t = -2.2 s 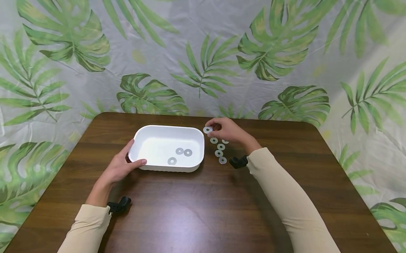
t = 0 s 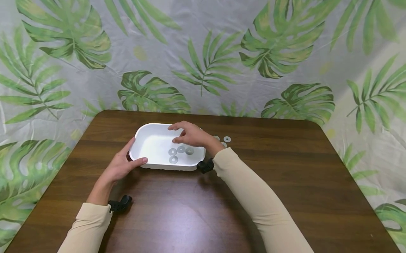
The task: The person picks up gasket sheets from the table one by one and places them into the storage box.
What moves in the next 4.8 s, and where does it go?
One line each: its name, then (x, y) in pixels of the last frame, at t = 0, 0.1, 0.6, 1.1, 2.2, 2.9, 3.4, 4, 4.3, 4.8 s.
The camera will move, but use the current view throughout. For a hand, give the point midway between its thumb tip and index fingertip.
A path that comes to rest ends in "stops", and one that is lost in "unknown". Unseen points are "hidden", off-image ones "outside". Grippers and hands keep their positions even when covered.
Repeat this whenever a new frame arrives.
right hand: (174, 135) (175, 135) (181, 140) (198, 143) (232, 136) (229, 134) (229, 138) stops

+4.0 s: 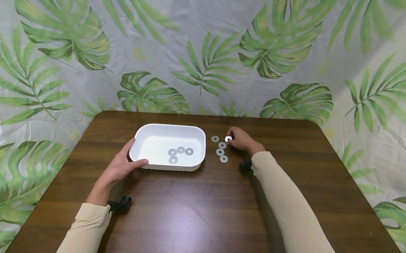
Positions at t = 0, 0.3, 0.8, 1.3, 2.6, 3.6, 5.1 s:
gray ring gasket: (228, 139) (229, 139) (230, 139) (230, 139) (230, 143) (209, 133) (190, 148)
right hand: (230, 139) (230, 138) (231, 139) (232, 139) (231, 143) (210, 134) (192, 150)

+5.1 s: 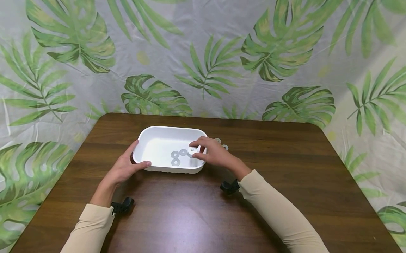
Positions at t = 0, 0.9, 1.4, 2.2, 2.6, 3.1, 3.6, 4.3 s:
gray ring gasket: (192, 150) (194, 164) stops
right hand: (194, 152) (215, 136) (220, 134) (222, 138) (220, 140) stops

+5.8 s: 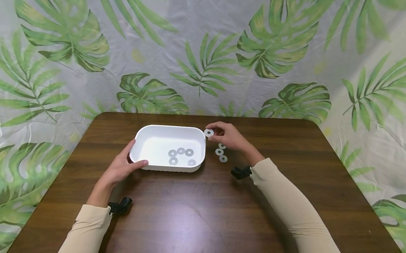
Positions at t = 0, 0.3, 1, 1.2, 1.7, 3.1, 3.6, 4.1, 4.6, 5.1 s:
gray ring gasket: (209, 132) (202, 131) (193, 131) (192, 130) (192, 130) (195, 154) stops
right hand: (211, 134) (204, 132) (194, 131) (193, 132) (193, 131) (227, 143) (232, 155) (226, 157) stops

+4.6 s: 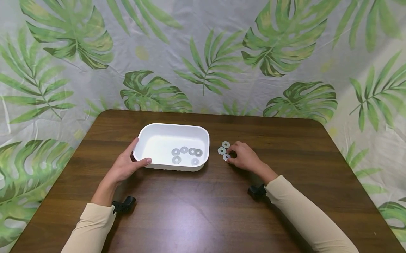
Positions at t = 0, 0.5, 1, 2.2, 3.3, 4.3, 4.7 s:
gray ring gasket: (226, 157) (226, 158) (227, 157) (228, 157) (225, 152) (209, 131) (195, 125)
right hand: (229, 157) (230, 158) (230, 156) (230, 158) (226, 153) (210, 132) (197, 126)

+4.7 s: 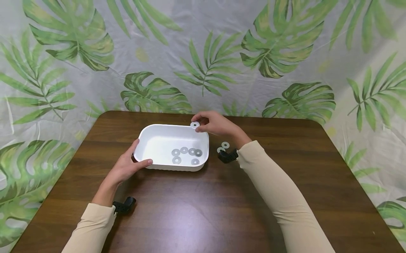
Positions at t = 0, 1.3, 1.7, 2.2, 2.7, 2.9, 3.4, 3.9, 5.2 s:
gray ring gasket: (195, 125) (180, 126) (179, 128) (180, 144) stops
right hand: (197, 126) (181, 128) (180, 128) (181, 121) (202, 122) (209, 121) (222, 131) (229, 137) (228, 143)

